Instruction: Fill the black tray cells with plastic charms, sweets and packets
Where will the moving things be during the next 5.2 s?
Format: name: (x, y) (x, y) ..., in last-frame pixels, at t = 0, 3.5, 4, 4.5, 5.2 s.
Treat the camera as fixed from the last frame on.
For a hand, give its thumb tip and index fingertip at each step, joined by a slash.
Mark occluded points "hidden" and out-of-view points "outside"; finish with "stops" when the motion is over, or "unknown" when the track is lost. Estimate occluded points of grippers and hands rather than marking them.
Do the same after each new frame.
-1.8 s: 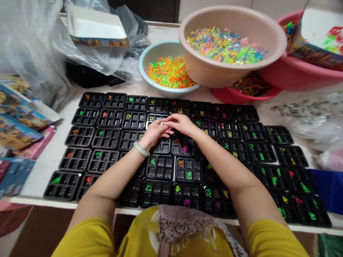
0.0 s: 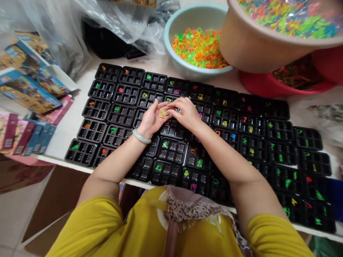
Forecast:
handful of yellow, green and red plastic charms: hidden outside (188, 141) (177, 154) (162, 173)
left hand: (157, 97)/(168, 102) (184, 110)/(178, 109) (189, 123)/(207, 128) (174, 142)/(180, 143) (166, 171)/(166, 167)

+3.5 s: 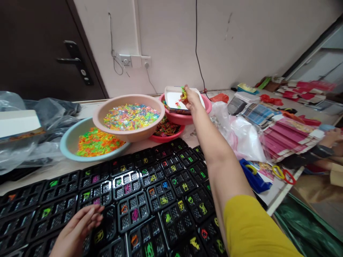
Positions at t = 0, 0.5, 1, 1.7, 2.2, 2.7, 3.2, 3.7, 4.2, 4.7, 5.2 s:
handful of yellow, green and red plastic charms: (184, 95) (104, 253) outside outside outside outside outside outside outside outside outside
left hand: (96, 208)/(98, 204) (104, 222)/(120, 216) outside outside outside outside outside outside outside outside outside
right hand: (181, 81)/(180, 90) (98, 249)/(100, 253) outside outside outside outside outside outside outside outside outside

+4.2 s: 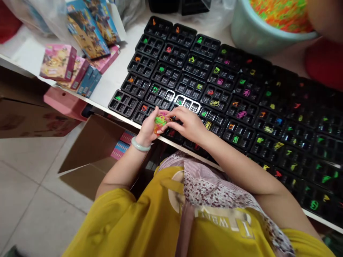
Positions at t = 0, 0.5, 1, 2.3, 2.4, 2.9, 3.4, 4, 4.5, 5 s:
handful of yellow, green and red plastic charms: (160, 122) (168, 119) (168, 107) (181, 92) (183, 89) (187, 78) (186, 69) (183, 56) (171, 50) (151, 51)
left hand: (158, 104)/(168, 114) (176, 111)/(172, 113) (174, 103)/(169, 105) (192, 79)/(187, 86) (192, 77)/(188, 83) (191, 71)/(188, 74) (189, 61)/(184, 66) (189, 51)/(183, 54) (178, 36)/(174, 42) (148, 36)/(153, 37)
right hand: (166, 123)/(165, 120) (174, 110)/(178, 111) (183, 110)/(181, 109) (187, 82)/(188, 83) (189, 81)/(189, 81) (197, 72)/(197, 74) (197, 63)/(195, 63) (207, 42)/(204, 42) (180, 38)/(179, 38) (164, 46)/(167, 49)

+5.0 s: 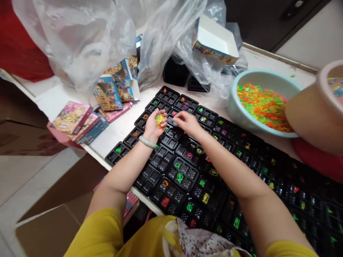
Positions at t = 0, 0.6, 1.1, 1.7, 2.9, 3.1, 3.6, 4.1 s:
handful of yellow, green and red plastic charms: (160, 119) (166, 127) (157, 124) (148, 134) (134, 172) (140, 169) (122, 175) (122, 175)
left hand: (159, 108)/(163, 111) (162, 114)/(167, 117) (151, 112)/(157, 115) (142, 120)/(149, 124) (140, 158)/(140, 162) (147, 165)/(147, 166) (119, 160)/(125, 164) (121, 174)/(122, 165)
right hand: (171, 117)/(174, 118) (171, 122)/(172, 122) (169, 121)/(170, 122) (167, 138)/(166, 136) (155, 159)/(158, 157) (151, 161)/(151, 157) (141, 179)/(139, 177) (126, 170)/(125, 171)

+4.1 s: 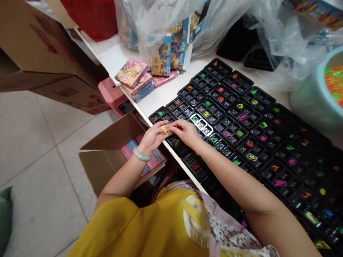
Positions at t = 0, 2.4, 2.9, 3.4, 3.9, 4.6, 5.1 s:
handful of red, green and pink plastic charms: hidden hidden outside (333, 176) (313, 174) (286, 164) (306, 169)
left hand: (165, 129)/(166, 122) outside outside (326, 158)/(325, 153) (307, 156)/(316, 157) (285, 142)/(302, 153) (293, 149)/(307, 160)

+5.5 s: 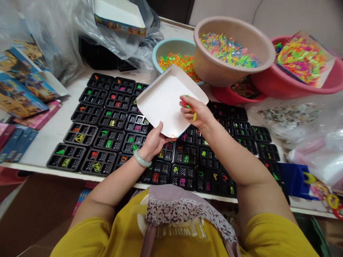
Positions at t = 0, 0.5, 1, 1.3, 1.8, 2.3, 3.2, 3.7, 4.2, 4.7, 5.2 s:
shallow white cardboard box with printed sides: (170, 102) (145, 52) outside (115, 7) (121, 13) stops
handful of red, green and pink plastic charms: (191, 111) (240, 135) (195, 135) (184, 123) (162, 124) (158, 135) (131, 152) (83, 162) (62, 156) (80, 140) (80, 131)
left hand: (163, 119)/(168, 115) (134, 72)/(142, 67) outside (103, 4)/(108, 13) unknown
right hand: (180, 93)/(182, 99) (233, 118)/(232, 119) (190, 122)/(187, 124) (178, 110)/(176, 113) (156, 121)/(153, 122) (170, 118)/(166, 115) (169, 139)/(169, 138) (105, 115)/(107, 116) (91, 111)/(92, 112) (75, 132)/(69, 130) (91, 93)/(91, 95)

